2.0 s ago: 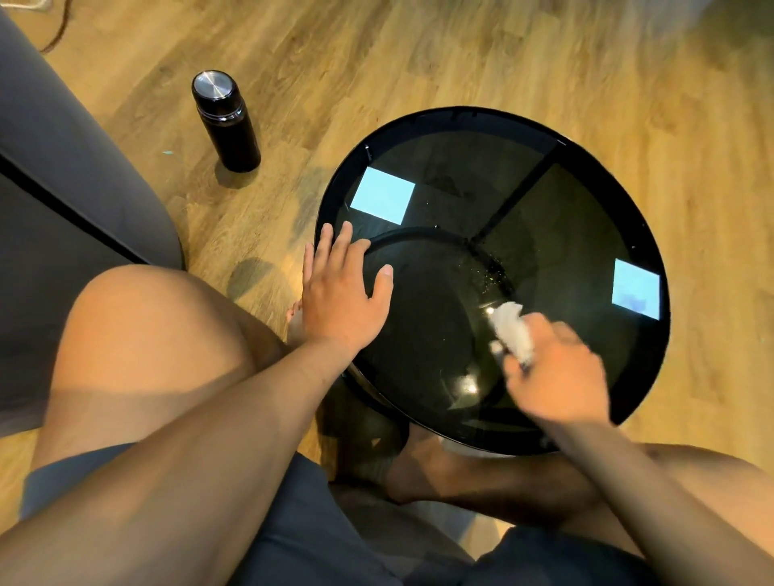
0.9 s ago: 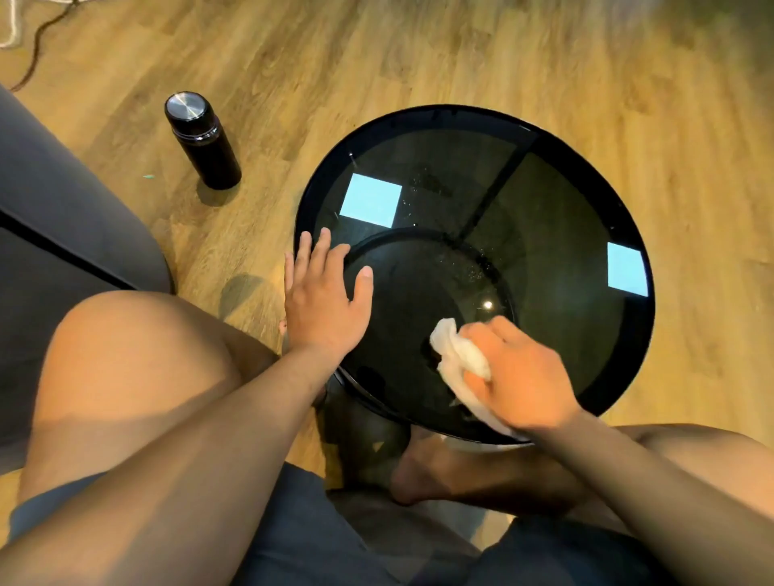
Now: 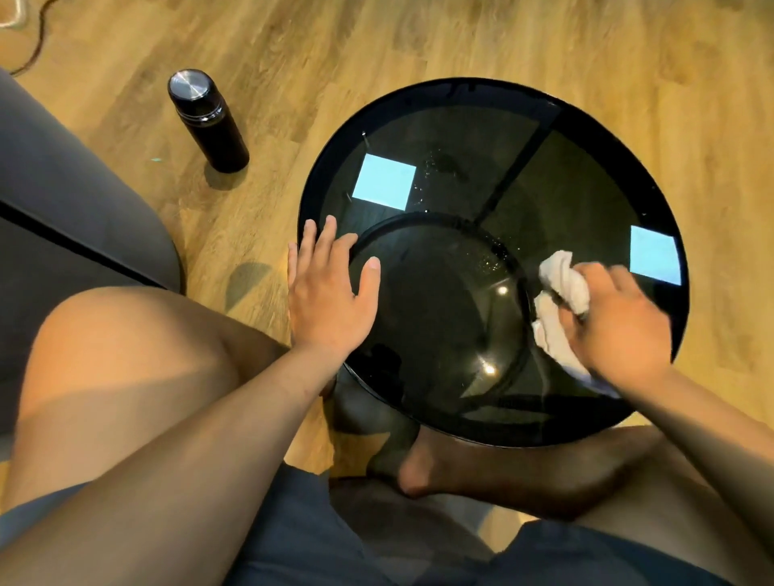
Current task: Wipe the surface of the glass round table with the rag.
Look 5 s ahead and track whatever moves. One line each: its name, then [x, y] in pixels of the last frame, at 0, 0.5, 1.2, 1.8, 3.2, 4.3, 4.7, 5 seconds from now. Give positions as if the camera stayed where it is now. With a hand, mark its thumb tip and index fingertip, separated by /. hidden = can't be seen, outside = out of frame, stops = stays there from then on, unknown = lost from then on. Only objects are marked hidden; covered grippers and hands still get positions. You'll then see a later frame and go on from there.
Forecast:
white rag: [559, 304] [516, 159] [541, 205] [560, 122] [567, 244] [392, 328] [583, 260] [406, 304]
right hand: [558, 301]/[572, 280] [519, 177]/[536, 153] [535, 207]/[550, 186] [566, 113]/[566, 97] [562, 240]/[582, 232] [396, 338]/[401, 313] [575, 236]/[590, 227] [402, 316]/[412, 295]

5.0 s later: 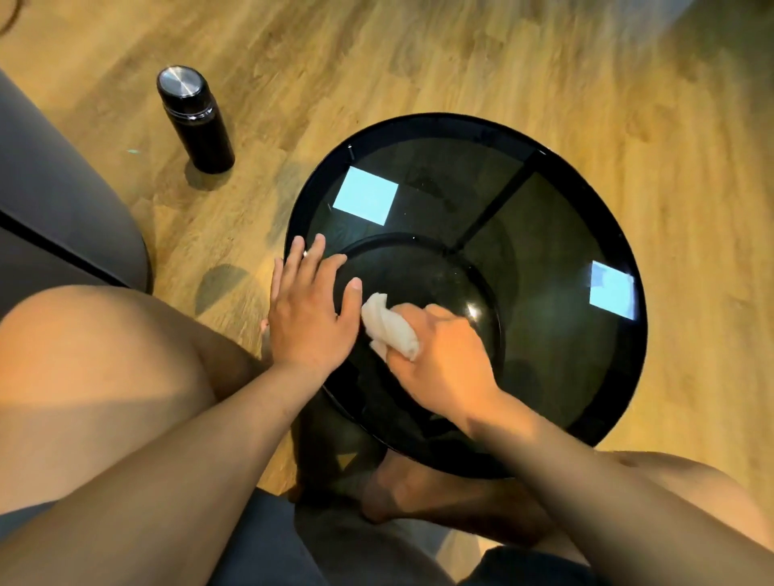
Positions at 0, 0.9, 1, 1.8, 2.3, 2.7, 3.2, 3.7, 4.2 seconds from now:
white rag: [389, 329] [389, 342] [412, 325] [418, 293] [465, 245] [455, 362] [430, 152] [402, 261] [470, 362]
right hand: [385, 340]/[396, 319] [379, 346]/[390, 329] [401, 327]/[411, 306] [419, 290]/[423, 273] [458, 240]/[471, 237] [446, 358]/[454, 336] [431, 156]/[451, 133] [400, 285]/[415, 270] [484, 337]/[482, 317]

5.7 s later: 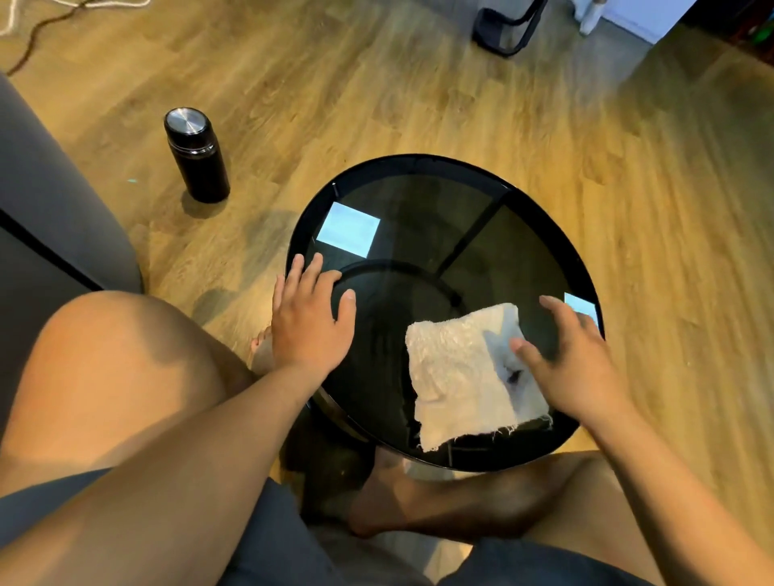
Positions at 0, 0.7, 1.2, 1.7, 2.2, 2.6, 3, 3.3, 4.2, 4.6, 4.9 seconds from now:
white rag: [469, 375] [464, 220] [423, 245] [382, 262] [396, 163] [408, 375] [533, 371] [362, 385] [526, 365] [348, 310] [503, 344]
left hand: [346, 288]/[336, 272] [345, 290]/[337, 273] [346, 290]/[337, 273] [343, 289]/[336, 274] [345, 290]/[339, 274] [338, 283]/[327, 264] [322, 278]/[296, 257] [321, 277]/[285, 254] [311, 245]/[286, 230] [304, 244]/[288, 230] [295, 244]/[285, 233]
right hand: [499, 336]/[521, 302] [443, 202]/[440, 192] [383, 279]/[393, 275] [378, 269]/[397, 254] [389, 170]/[415, 169] [399, 385]/[416, 361] [513, 370]/[531, 361] [339, 394]/[353, 356] [530, 364]/[545, 349] [344, 320]/[365, 297] [500, 352]/[514, 330]

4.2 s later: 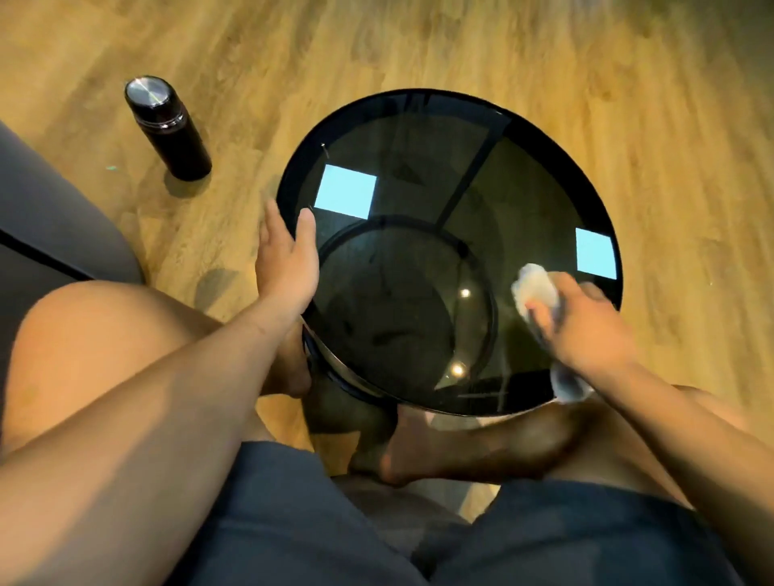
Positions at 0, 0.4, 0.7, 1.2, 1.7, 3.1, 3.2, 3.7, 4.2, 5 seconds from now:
white rag: [539, 304] [345, 271] [513, 286] [320, 280] [471, 302] [581, 307] [560, 322] [414, 322] [385, 275] [318, 277]
left hand: [297, 206]/[269, 194] [289, 206]/[271, 194] [280, 208]/[269, 198] [282, 207]/[276, 199] [283, 207]/[273, 196] [285, 210]/[275, 202] [284, 208]/[275, 200] [285, 211]/[280, 204] [288, 205]/[282, 207] [267, 218]/[275, 219]
right hand: [544, 303]/[558, 286] [343, 281]/[362, 255] [511, 294]/[524, 270] [310, 298]/[335, 266] [464, 302]/[481, 295] [577, 314]/[590, 306] [546, 344]/[554, 331] [398, 323]/[418, 300] [359, 265]/[380, 270] [307, 269]/[324, 259]

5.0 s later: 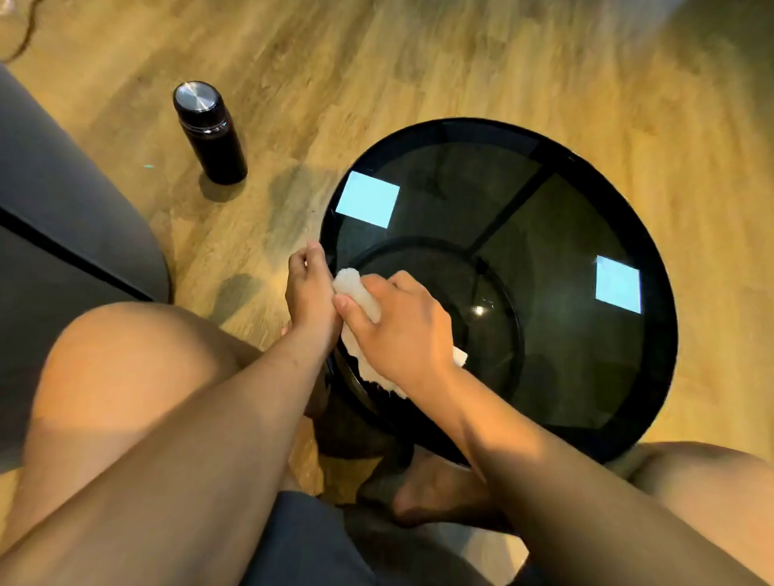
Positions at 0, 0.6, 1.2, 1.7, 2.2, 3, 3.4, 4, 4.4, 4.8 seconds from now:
white rag: [360, 314] [415, 259] [483, 261] [615, 321] [537, 183] [520, 352] [429, 375] [535, 367] [466, 401] [546, 303]
left hand: [311, 243]/[316, 242] [370, 242]/[354, 204] [384, 247]/[368, 210] [386, 252]/[369, 214] [387, 252]/[363, 208] [393, 270]/[364, 221] [385, 268]/[358, 224] [392, 269]/[367, 224] [391, 267]/[369, 223] [399, 271]/[378, 224]
right hand: [351, 307]/[367, 294] [402, 261]/[420, 251] [458, 231]/[478, 232] [610, 321]/[628, 310] [522, 116]/[526, 141] [530, 349]/[531, 328] [415, 383]/[431, 361] [507, 364]/[528, 374] [489, 393]/[511, 388] [514, 291]/[528, 313]

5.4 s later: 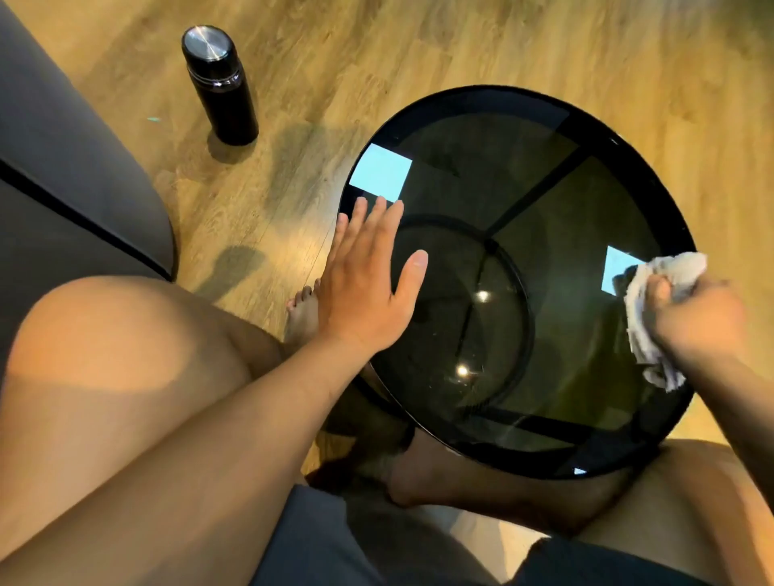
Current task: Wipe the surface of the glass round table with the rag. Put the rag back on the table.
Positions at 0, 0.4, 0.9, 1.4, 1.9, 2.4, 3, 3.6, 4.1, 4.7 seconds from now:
white rag: [656, 304] [403, 265] [604, 263] [503, 315] [416, 221] [446, 156] [477, 91] [490, 366] [667, 436] [626, 515]
left hand: [415, 249]/[395, 202] [411, 246]/[392, 199] [413, 244]/[390, 201] [407, 247]/[375, 203] [415, 249]/[388, 199] [423, 260]/[396, 210] [418, 256]/[386, 206] [487, 344]/[468, 294] [579, 447]/[566, 378] [709, 513]/[641, 466]
right hand: [656, 270]/[665, 297] [397, 287]/[412, 289] [592, 240]/[609, 256] [514, 308]/[530, 311] [409, 227]/[427, 233] unknown

